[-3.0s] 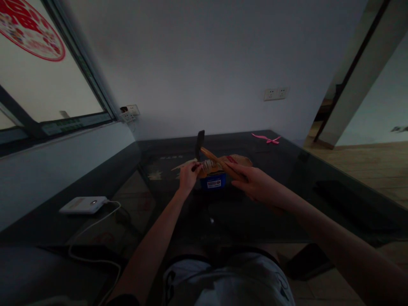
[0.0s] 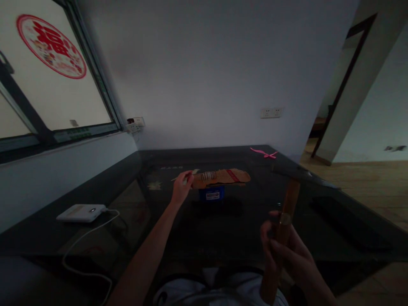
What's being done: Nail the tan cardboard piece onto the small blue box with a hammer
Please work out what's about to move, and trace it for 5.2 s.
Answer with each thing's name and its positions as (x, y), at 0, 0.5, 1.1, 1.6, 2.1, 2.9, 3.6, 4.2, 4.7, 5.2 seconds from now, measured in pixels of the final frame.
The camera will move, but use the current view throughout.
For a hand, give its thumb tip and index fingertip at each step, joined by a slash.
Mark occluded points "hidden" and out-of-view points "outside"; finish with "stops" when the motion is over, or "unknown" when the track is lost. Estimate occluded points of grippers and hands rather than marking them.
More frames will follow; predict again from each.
wooden-handled hammer: (286, 217) (303, 218) (295, 225) (269, 210) (260, 205) (260, 198) (257, 195) (257, 192) (263, 192) (263, 192)
tan cardboard piece with nails: (219, 177) (218, 177) (223, 176) (240, 174) (255, 172) (261, 167) (259, 165) stops
small blue box: (212, 194) (212, 193) (214, 193) (229, 189) (244, 188) (255, 181) (253, 177) stops
left hand: (193, 176)/(193, 172) (200, 198)/(193, 184) (206, 199)/(203, 188) (219, 192)/(215, 181) (237, 190)/(234, 179) (248, 185)/(247, 174) (247, 182)/(245, 172) (219, 181)/(218, 180) (209, 175)/(213, 176) (209, 175)/(215, 171)
right hand: (272, 238)/(272, 215) (295, 226)/(284, 216) (299, 229)/(294, 220) (270, 215)/(267, 209) (261, 209)/(258, 204) (259, 203)/(256, 198) (257, 200)/(253, 195) (257, 195)/(254, 191) (240, 186)/(236, 186) (202, 181)/(198, 175)

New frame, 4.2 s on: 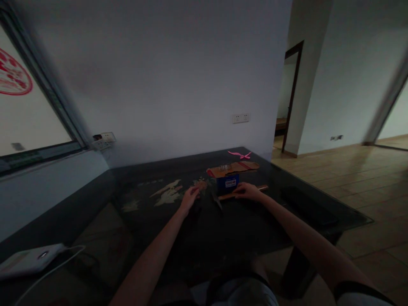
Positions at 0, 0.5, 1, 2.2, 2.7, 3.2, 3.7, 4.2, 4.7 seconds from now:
left hand: (199, 190)/(198, 189) (188, 185)/(192, 185) (187, 186)/(194, 180) (191, 189)/(195, 184) unknown
right hand: (235, 198)/(232, 194) (217, 192)/(214, 192) (180, 193)/(176, 187) (182, 196)/(177, 196) stops

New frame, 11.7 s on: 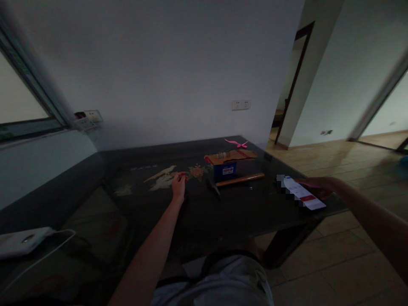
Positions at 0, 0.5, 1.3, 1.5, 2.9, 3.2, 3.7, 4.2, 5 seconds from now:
tan cardboard piece with nails: (230, 156) (230, 156) (230, 156) (230, 156) (198, 162) (196, 166) (195, 170) stops
small blue box: (226, 170) (226, 170) (226, 170) (226, 170) (193, 175) (190, 181) (188, 189) stops
left hand: (185, 176)/(185, 174) (185, 176)/(186, 174) (185, 177)/(186, 174) (186, 177)/(187, 174) (173, 169)/(173, 166) (171, 166)/(171, 161) (180, 170)/(177, 160) (181, 174)/(179, 167) (181, 174)/(182, 176)

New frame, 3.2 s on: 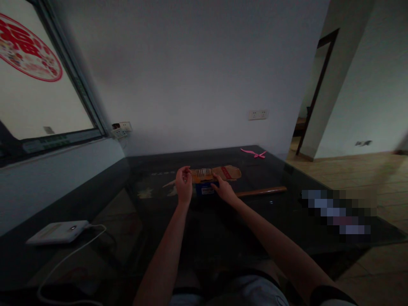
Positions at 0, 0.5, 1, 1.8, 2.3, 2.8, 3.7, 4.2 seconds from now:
small blue box: (206, 189) (204, 197) stops
left hand: (190, 173)/(190, 168) (198, 177)/(195, 167) (199, 182)/(197, 175) (198, 182)/(199, 184) (199, 182)/(199, 184) (197, 182)/(199, 182) (196, 181)/(197, 182) (193, 175)/(192, 177)
right hand: (212, 184)/(214, 174) (212, 195)/(211, 180) (215, 192)/(213, 179) (202, 180)/(203, 182) (205, 173)/(204, 177) (194, 167)/(192, 170) (194, 171)/(193, 173) (194, 171)/(193, 173)

